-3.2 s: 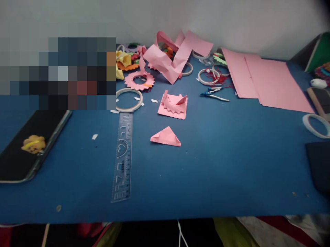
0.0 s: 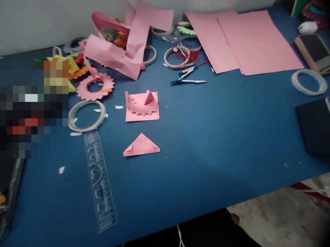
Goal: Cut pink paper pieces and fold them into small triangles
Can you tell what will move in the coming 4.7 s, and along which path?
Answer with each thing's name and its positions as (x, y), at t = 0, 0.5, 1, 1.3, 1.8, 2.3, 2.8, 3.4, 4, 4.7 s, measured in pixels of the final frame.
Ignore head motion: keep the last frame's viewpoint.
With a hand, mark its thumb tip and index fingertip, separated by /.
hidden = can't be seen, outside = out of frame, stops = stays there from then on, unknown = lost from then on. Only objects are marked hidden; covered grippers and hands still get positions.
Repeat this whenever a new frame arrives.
folded pink paper triangle: (142, 146) (142, 146) (142, 146) (142, 146) (139, 146) (140, 147) (137, 149) (145, 152) stops

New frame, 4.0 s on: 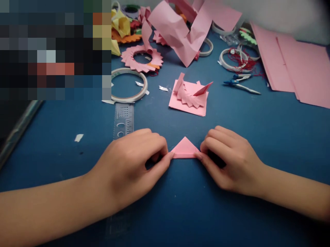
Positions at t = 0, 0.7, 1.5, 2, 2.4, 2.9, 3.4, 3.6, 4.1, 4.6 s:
folded pink paper triangle: (185, 149) (185, 149) (199, 159) (206, 153) (206, 155) (207, 159) (197, 165) (196, 156) (205, 147) (203, 139)
left hand: (168, 152)/(161, 161) (163, 173)/(171, 162) (189, 159)/(184, 166) (202, 153)/(190, 171) (198, 154)/(190, 175) (198, 166)/(198, 173) (205, 151)/(194, 177) (203, 164)/(199, 173) (202, 157)/(201, 170) (206, 142)/(204, 158)
right hand: (200, 152)/(205, 157) (202, 169)/(209, 174) (212, 154)/(208, 161) (207, 152)/(209, 154) (211, 161)/(203, 151) (209, 164)/(203, 160) (214, 169)/(200, 153) (209, 166)/(200, 147) (211, 157)/(219, 168) (212, 147)/(220, 163)

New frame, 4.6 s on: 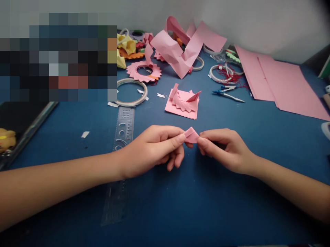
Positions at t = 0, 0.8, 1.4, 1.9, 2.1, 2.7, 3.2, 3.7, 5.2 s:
folded pink paper triangle: (191, 136) (191, 139) (195, 140) (196, 142) (195, 142) (196, 142) (198, 146) (198, 149) (196, 152)
left hand: (192, 136)/(192, 151) (193, 146)/(197, 144) (190, 141)/(200, 144) (188, 147)/(202, 141) (187, 147)/(203, 142) (190, 149)/(203, 141) (189, 151)/(197, 147) (188, 152)/(196, 150) (188, 155)/(199, 162)
right hand: (198, 142)/(207, 157) (199, 145)/(195, 148) (200, 145)/(193, 143) (201, 144)/(194, 139) (202, 145)/(194, 140) (204, 144)/(194, 138) (204, 147)/(195, 143) (204, 150)/(195, 147) (204, 156)/(195, 156)

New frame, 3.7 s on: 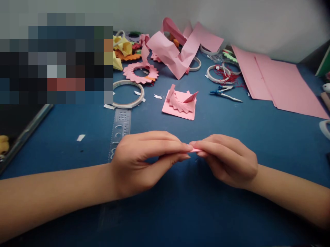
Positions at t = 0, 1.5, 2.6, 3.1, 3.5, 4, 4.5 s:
left hand: (184, 154)/(193, 151) (185, 157)/(196, 164) (184, 155)/(181, 165) (181, 155)/(182, 161) (181, 155)/(182, 161) (186, 149)/(179, 154) (185, 149)/(182, 155)
right hand: (201, 151)/(192, 148) (201, 158)/(192, 157) (202, 155)/(193, 158) (194, 155)/(193, 154) (196, 152)/(193, 155) (218, 139)/(208, 154) (195, 155)/(211, 163)

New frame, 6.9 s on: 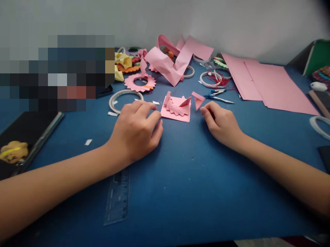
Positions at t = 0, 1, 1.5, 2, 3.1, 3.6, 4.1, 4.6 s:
pink paper square: hidden (178, 115) (179, 114) (204, 95) (183, 138) (179, 141) (180, 136) (185, 144)
left hand: (162, 123)/(159, 121) (165, 127)/(171, 117) (162, 125)/(173, 109) (164, 133)/(185, 118) (181, 144)/(176, 112) (181, 152)/(185, 123) (176, 148)/(188, 129) (179, 142)/(183, 148)
right hand: (201, 111)/(203, 118) (192, 127)/(185, 120) (193, 126)/(186, 119) (192, 134)/(197, 113) (202, 140)/(194, 141) (193, 142)/(189, 129) (187, 138)/(189, 147) (189, 136)/(191, 143)

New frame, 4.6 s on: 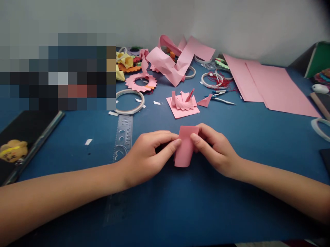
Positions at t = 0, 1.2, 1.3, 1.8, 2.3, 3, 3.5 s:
pink paper square: (186, 145) (176, 151) stops
left hand: (180, 143)/(184, 149) (166, 146)/(163, 149) (164, 151)/(166, 151) (163, 167)/(171, 156) (166, 168)/(173, 154) (159, 168)/(172, 156) (159, 166)/(170, 157)
right hand: (190, 137)/(192, 144) (177, 174)/(176, 142) (177, 174)/(175, 141) (176, 173)/(171, 139) stops

